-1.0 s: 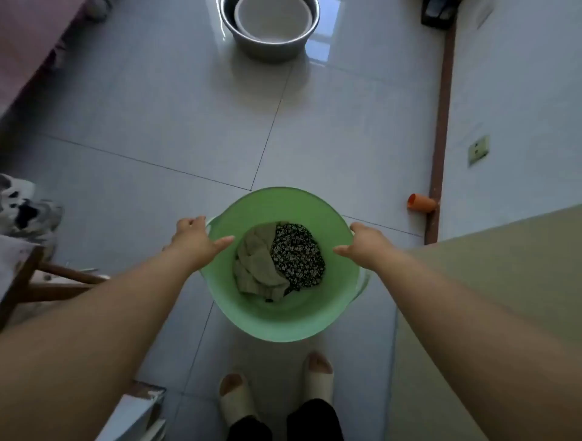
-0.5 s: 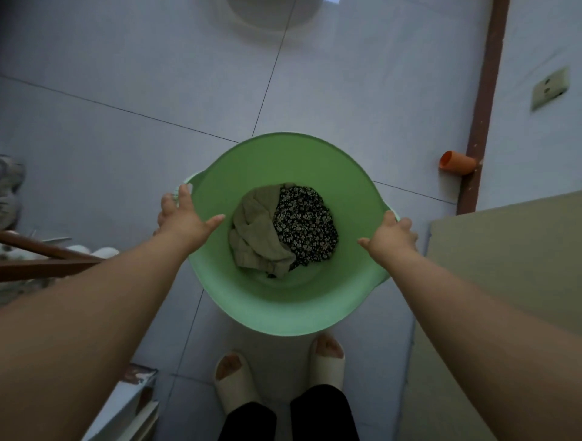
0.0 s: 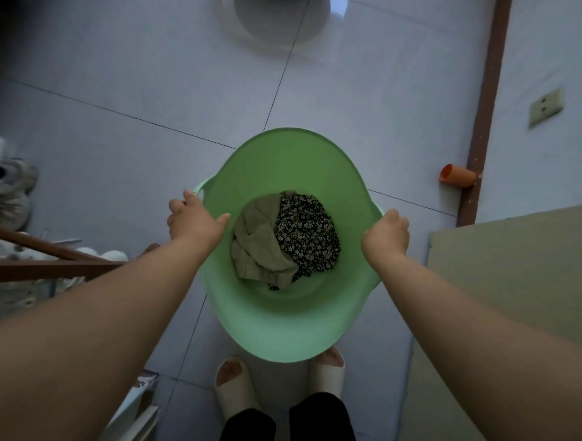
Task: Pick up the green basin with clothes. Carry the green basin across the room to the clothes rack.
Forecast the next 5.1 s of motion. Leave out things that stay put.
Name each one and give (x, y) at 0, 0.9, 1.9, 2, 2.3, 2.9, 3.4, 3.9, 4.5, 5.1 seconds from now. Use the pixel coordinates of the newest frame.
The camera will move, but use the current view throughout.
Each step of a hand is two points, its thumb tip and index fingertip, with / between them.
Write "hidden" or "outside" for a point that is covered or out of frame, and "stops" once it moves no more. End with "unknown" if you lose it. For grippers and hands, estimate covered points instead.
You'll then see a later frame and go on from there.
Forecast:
green plastic basin with clothes: (287, 244) hidden hidden hidden hidden hidden hidden hidden hidden outside

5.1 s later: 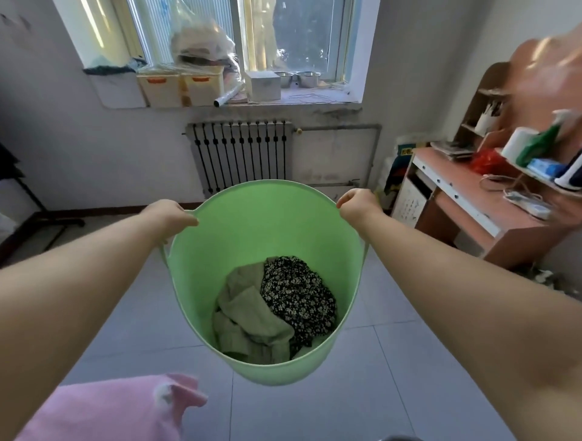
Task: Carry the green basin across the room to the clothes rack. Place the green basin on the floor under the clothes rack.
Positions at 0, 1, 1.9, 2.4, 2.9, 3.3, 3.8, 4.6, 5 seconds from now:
green plastic basin with clothes: (267, 277) (232, 156) (137, 138) (93, 131) (66, 137) (56, 152) (67, 185) (79, 208) (80, 209)
left hand: (202, 221)/(191, 224) (185, 133)/(175, 138) (84, 122)/(77, 130) (41, 121)/(34, 128) (22, 137)/(19, 145) (19, 158)/(17, 159) (42, 196)/(36, 201) (63, 222)/(42, 230) (80, 221)/(79, 228)
right hand: (349, 209)/(334, 206) (264, 111)/(258, 115) (155, 99)/(152, 103) (107, 98)/(102, 100) (75, 110)/(75, 113) (69, 131)/(70, 135) (73, 166)/(74, 170) (90, 194)/(89, 191) (107, 210)/(105, 215)

